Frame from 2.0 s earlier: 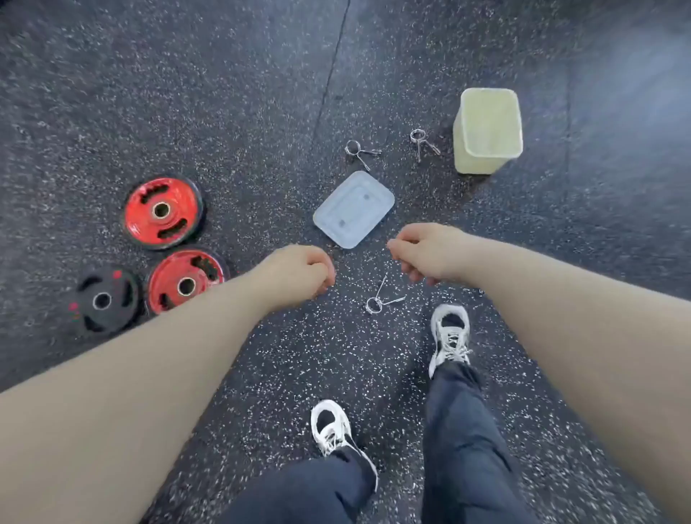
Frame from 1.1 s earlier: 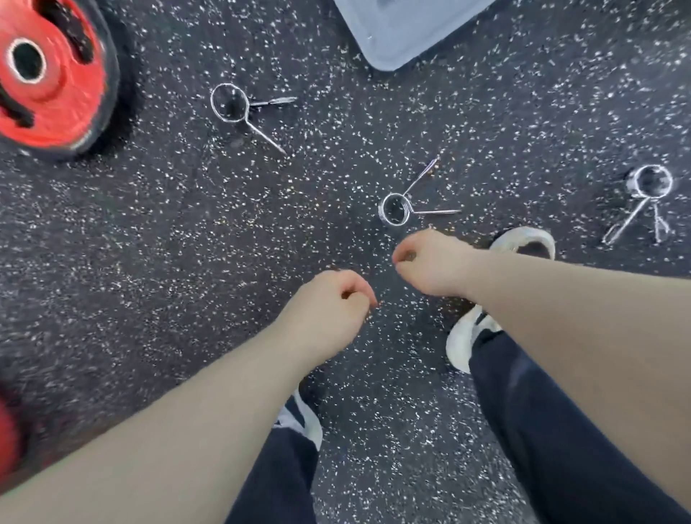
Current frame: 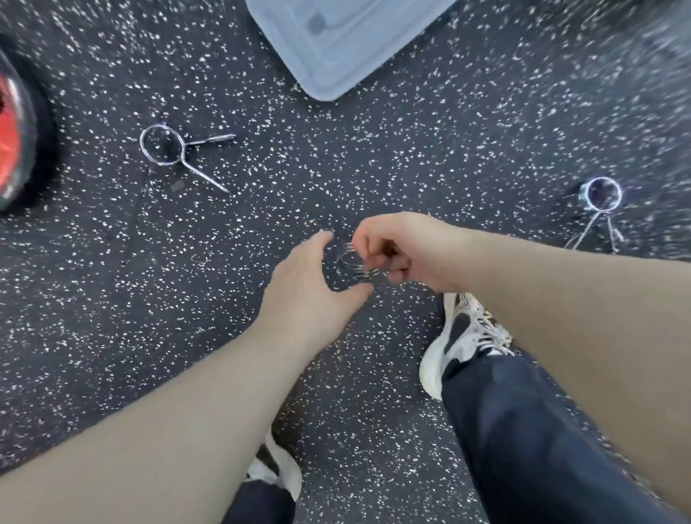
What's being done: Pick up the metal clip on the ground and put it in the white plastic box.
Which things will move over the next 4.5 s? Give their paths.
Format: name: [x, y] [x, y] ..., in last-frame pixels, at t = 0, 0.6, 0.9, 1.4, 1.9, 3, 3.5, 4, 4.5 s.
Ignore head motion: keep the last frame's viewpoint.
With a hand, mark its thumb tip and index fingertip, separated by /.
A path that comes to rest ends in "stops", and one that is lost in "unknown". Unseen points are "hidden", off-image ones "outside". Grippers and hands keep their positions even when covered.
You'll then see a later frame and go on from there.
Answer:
metal spring clip: [362, 263] [462, 244] [481, 209] [510, 191] [546, 205] outside outside outside outside
metal spring clip: [600, 207] [600, 207] [600, 207] [587, 209] [579, 211] outside outside outside outside
left hand: [373, 281]/[338, 232] [476, 213]/[458, 243] [504, 192]/[483, 212] [529, 180]/[518, 196] [581, 190]/[550, 174] outside outside outside outside
right hand: [366, 256]/[362, 264] [563, 229]/[560, 221] [594, 227]/[626, 210] [576, 243]/[589, 219] [591, 209]/[587, 196] outside outside outside outside

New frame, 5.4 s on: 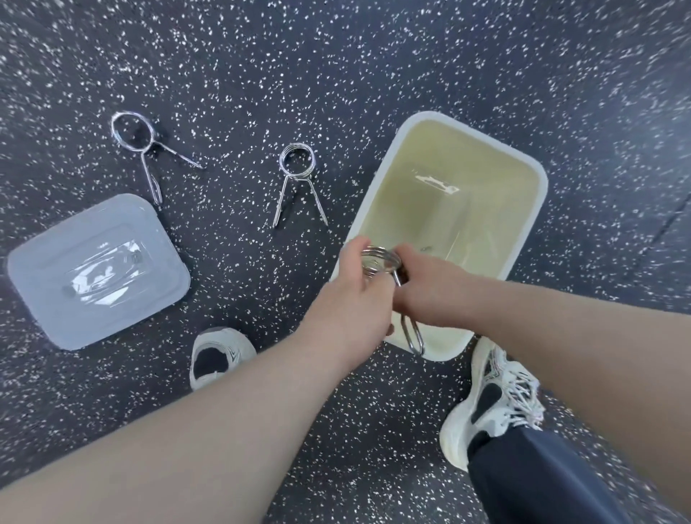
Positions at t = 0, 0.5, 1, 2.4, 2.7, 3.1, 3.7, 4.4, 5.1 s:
metal spring clip: [388, 272] [402, 235] [395, 247] hidden hidden hidden hidden hidden hidden
metal spring clip: [298, 174] [298, 174] [298, 174] [298, 174] [298, 174] [293, 186] [200, 230] [97, 279] [100, 278]
metal spring clip: [144, 144] [144, 144] [144, 144] [144, 144] [144, 144] [144, 144] [144, 144] [144, 144] [166, 195]
left hand: [384, 272]/[378, 233] [348, 302]/[343, 309] [348, 302]/[348, 317] [255, 272]/[269, 287] [219, 284]/[234, 297] [217, 282]/[232, 294] [251, 252]/[221, 239] [129, 286]/[122, 300] [135, 296]/[126, 300]
right hand: [379, 292]/[387, 273] [404, 260]/[417, 224] [394, 271]/[407, 237] [301, 202]/[298, 193] [280, 197]/[325, 183] [281, 218]/[325, 189] [215, 253]/[196, 260] [144, 177]/[190, 139] [171, 226]/[208, 169]

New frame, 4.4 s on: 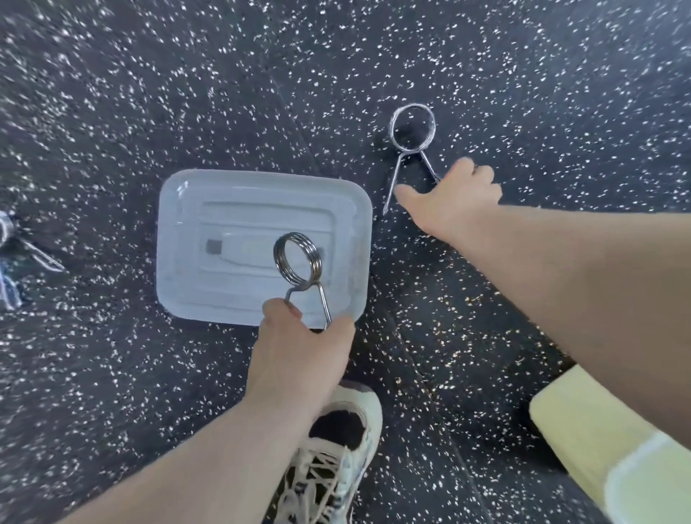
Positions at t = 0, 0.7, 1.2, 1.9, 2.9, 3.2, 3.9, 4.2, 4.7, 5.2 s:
metal spring clip: [301, 277] [323, 287] [499, 297] outside [661, 387] [678, 386] outside outside outside [678, 356]
metal spring clip: [411, 145] [409, 216] [543, 254] outside [632, 369] [624, 375] [638, 382] [645, 385] [656, 390] [656, 390]
left hand: [346, 312]/[305, 311] [362, 336]/[331, 325] [541, 369]/[516, 359] outside [662, 450]/[629, 411] [674, 449]/[646, 413] outside outside outside/[652, 396] [666, 433]/[642, 431]
right hand: [398, 184]/[460, 170] [402, 255]/[462, 213] [557, 274]/[555, 274] outside [628, 414]/[657, 367] [626, 408]/[652, 370] outside outside outside [660, 388]/[682, 370]

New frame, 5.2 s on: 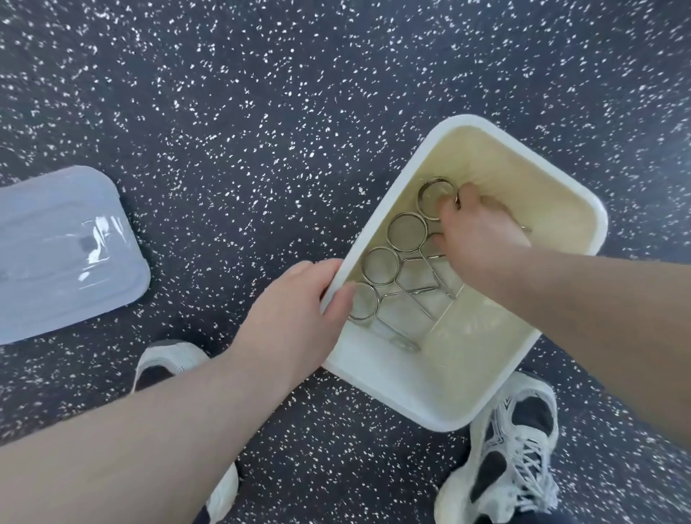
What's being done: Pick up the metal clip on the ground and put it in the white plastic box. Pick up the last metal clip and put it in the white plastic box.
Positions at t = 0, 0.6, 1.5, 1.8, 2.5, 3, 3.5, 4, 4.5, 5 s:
left hand: [348, 277]/[353, 284] [347, 277]/[357, 279] [350, 284]/[353, 281] [350, 306]/[332, 285] [96, 330]/[122, 310] outside outside outside outside outside
right hand: [443, 238]/[457, 213] [452, 235]/[443, 214] [434, 234]/[439, 194] [446, 247]/[444, 241] [217, 257]/[248, 288] outside outside outside outside outside

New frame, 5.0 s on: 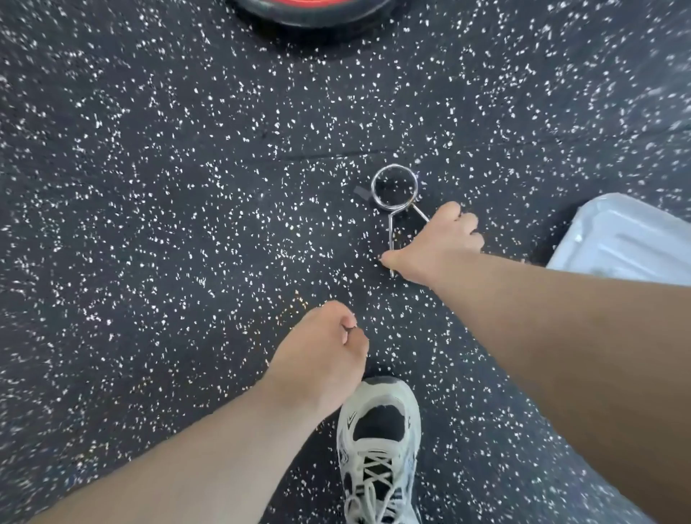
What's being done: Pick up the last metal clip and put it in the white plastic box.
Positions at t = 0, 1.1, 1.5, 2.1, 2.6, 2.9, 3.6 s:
metal spring clip: [397, 201] outside outside outside outside outside outside
left hand: [353, 322]/[358, 323] outside outside outside outside outside outside
right hand: [388, 256]/[448, 221] outside outside outside outside outside outside

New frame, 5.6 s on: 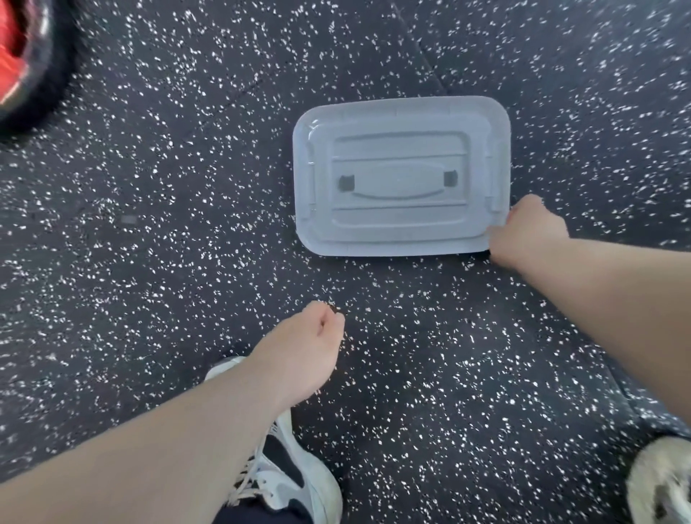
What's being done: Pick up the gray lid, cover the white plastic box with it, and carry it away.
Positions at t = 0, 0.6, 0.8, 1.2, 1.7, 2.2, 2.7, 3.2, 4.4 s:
gray plastic lid: [402, 177] [446, 221] [507, 239] outside outside outside outside outside outside
left hand: [338, 307]/[337, 333] [421, 311]/[399, 256] [456, 325]/[440, 269] [556, 281]/[559, 302] outside outside outside outside outside
right hand: [506, 231]/[518, 221] [586, 249]/[568, 244] [651, 258]/[628, 259] outside outside outside outside outside outside

